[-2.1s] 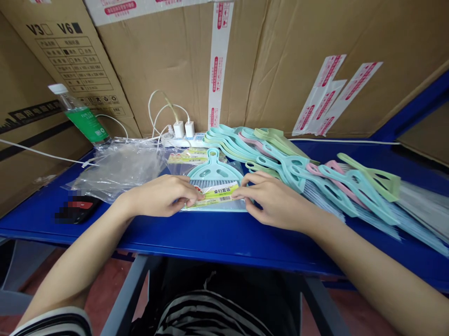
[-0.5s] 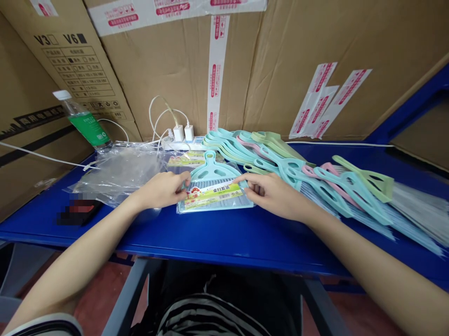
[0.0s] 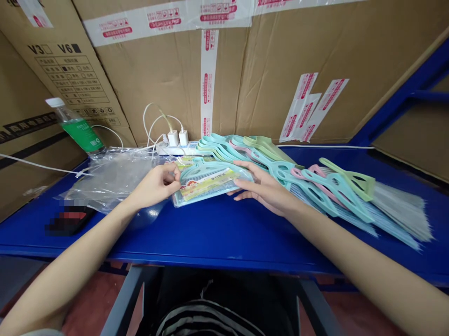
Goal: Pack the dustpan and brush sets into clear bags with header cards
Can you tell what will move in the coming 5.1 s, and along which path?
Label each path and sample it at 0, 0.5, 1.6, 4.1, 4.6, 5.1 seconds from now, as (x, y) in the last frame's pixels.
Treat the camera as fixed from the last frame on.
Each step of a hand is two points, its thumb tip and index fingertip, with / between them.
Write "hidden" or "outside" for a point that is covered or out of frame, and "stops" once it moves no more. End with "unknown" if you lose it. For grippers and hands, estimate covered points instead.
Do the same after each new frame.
bagged light-blue dustpan and brush set: (209, 179) (225, 189) (221, 171) hidden hidden (309, 145)
left hand: (178, 188)/(176, 184) (203, 209)/(192, 209) (186, 166)/(177, 176) (198, 191)/(200, 198) (199, 193)/(200, 200) (199, 196)/(200, 201)
right hand: (230, 181)/(228, 165) (229, 183)/(221, 169) (241, 171)/(233, 153) unknown

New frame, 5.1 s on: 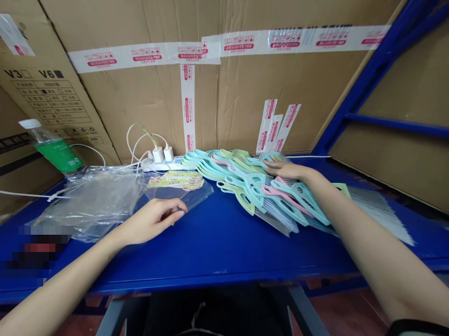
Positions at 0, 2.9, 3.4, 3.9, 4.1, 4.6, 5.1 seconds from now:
green dustpan: (237, 158) (237, 158) (237, 158) (237, 158) (237, 158) (237, 158) (229, 152)
green brush with grey bristles: (347, 197) (347, 197) (329, 195) (304, 193) (301, 197) (299, 201) (297, 198)
left hand: (183, 213)/(185, 218) (177, 154)/(182, 136) (172, 183)/(181, 162) (177, 198)/(187, 185) (180, 200)/(192, 189) (221, 170)/(225, 169) (227, 168)/(229, 175)

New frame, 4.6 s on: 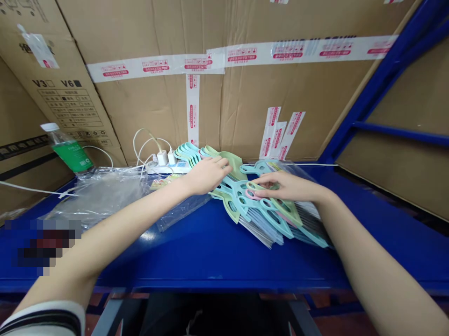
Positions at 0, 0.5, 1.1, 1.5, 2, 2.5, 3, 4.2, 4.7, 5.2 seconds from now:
green dustpan: (231, 161) (228, 158) (200, 157) (190, 230) (185, 250) (183, 252) (185, 251) (187, 242) stops
green brush with grey bristles: (289, 208) (285, 206) (284, 207) (251, 211) (198, 240) (177, 246) (183, 243) (192, 236) stops
left hand: (221, 174)/(226, 174) (229, 174)/(230, 180) (203, 173)/(202, 179) (183, 260)/(180, 273) (161, 198)/(149, 212) (166, 201)/(147, 222) (169, 215)/(153, 224) (172, 218)/(153, 224) stops
right hand: (250, 195)/(244, 195) (239, 187)/(244, 198) (239, 184)/(228, 180) (219, 193)/(210, 184) (161, 224)/(161, 215) (153, 225)/(156, 223) (179, 227)/(175, 214) unknown

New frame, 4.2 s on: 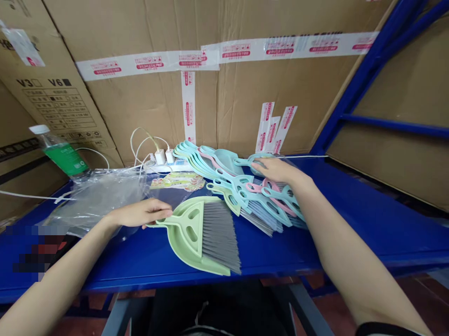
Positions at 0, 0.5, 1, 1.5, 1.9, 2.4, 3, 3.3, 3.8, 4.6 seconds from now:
green dustpan: (193, 237) (193, 236) (194, 236) (193, 238) (195, 242) (195, 244) stops
green brush with grey bristles: (200, 230) (200, 229) (201, 229) (200, 230) (200, 232) (200, 235) (199, 239) stops
left hand: (177, 215)/(158, 222) (178, 215)/(159, 223) (177, 215)/(159, 222) (177, 216)/(159, 224) (176, 216)/(160, 225) (176, 217)/(160, 226) (171, 222)/(175, 227) (170, 223)/(176, 227) (174, 221)/(176, 228) (172, 225)/(175, 228)

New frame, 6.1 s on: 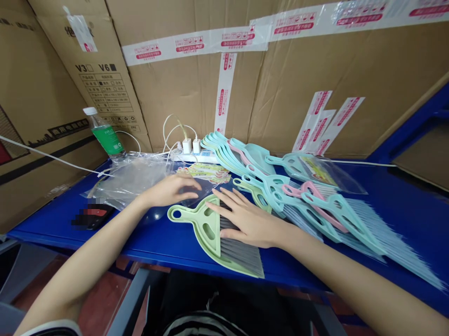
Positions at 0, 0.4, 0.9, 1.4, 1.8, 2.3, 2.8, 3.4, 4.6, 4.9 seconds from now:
yellow-green header card: hidden hidden hidden hidden hidden (209, 172) (208, 172) (210, 172) (245, 231) (244, 231)
clear plastic bag: (196, 187) (196, 188) (191, 181) (155, 173) (153, 179) stops
left hand: (199, 196)/(201, 194) (194, 203)/(206, 197) (191, 189)/(204, 193) (164, 170)/(168, 175) (163, 175)/(166, 178) (197, 179)/(203, 175) (196, 180)/(197, 182) (193, 177)/(195, 181) (225, 216)/(231, 217) (225, 220)/(232, 217)

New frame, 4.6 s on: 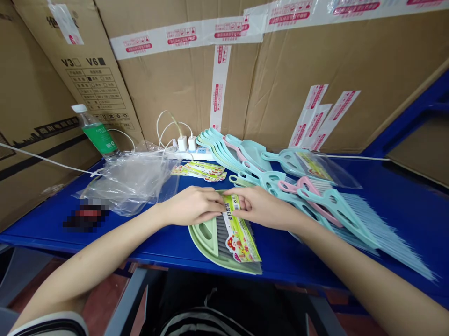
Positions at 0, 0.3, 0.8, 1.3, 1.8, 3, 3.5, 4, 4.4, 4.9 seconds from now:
green dustpan: (216, 233) (216, 233) (216, 233) (216, 233) (216, 233) (215, 233) (210, 227) (208, 223) stops
green brush with grey bristles: (216, 229) (216, 229) (216, 229) (216, 229) (216, 229) (216, 225) (212, 220) (210, 216) stops
yellow-green header card: (241, 229) (240, 229) (235, 227) (233, 226) (233, 228) (234, 232) (228, 228) (225, 226) stops
clear plastic bag: (145, 175) (145, 175) (145, 175) (145, 175) (145, 175) (158, 206) (158, 204) (161, 203) (162, 200) (170, 206)
left hand: (221, 215)/(226, 215) (220, 218)/(228, 215) (215, 197)/(212, 197) (209, 194)/(200, 198) (194, 178)/(190, 182) (168, 193)/(173, 191) (175, 188)/(178, 183) (186, 181)/(187, 180) (158, 172)/(156, 177) (166, 181)/(173, 183)
right hand: (233, 211)/(219, 197) (229, 228)/(216, 190) (221, 244)/(215, 194) (242, 200)/(219, 186) (234, 196)/(221, 186) (246, 197)/(232, 200) (244, 196)/(232, 196) (244, 195)/(231, 194) stops

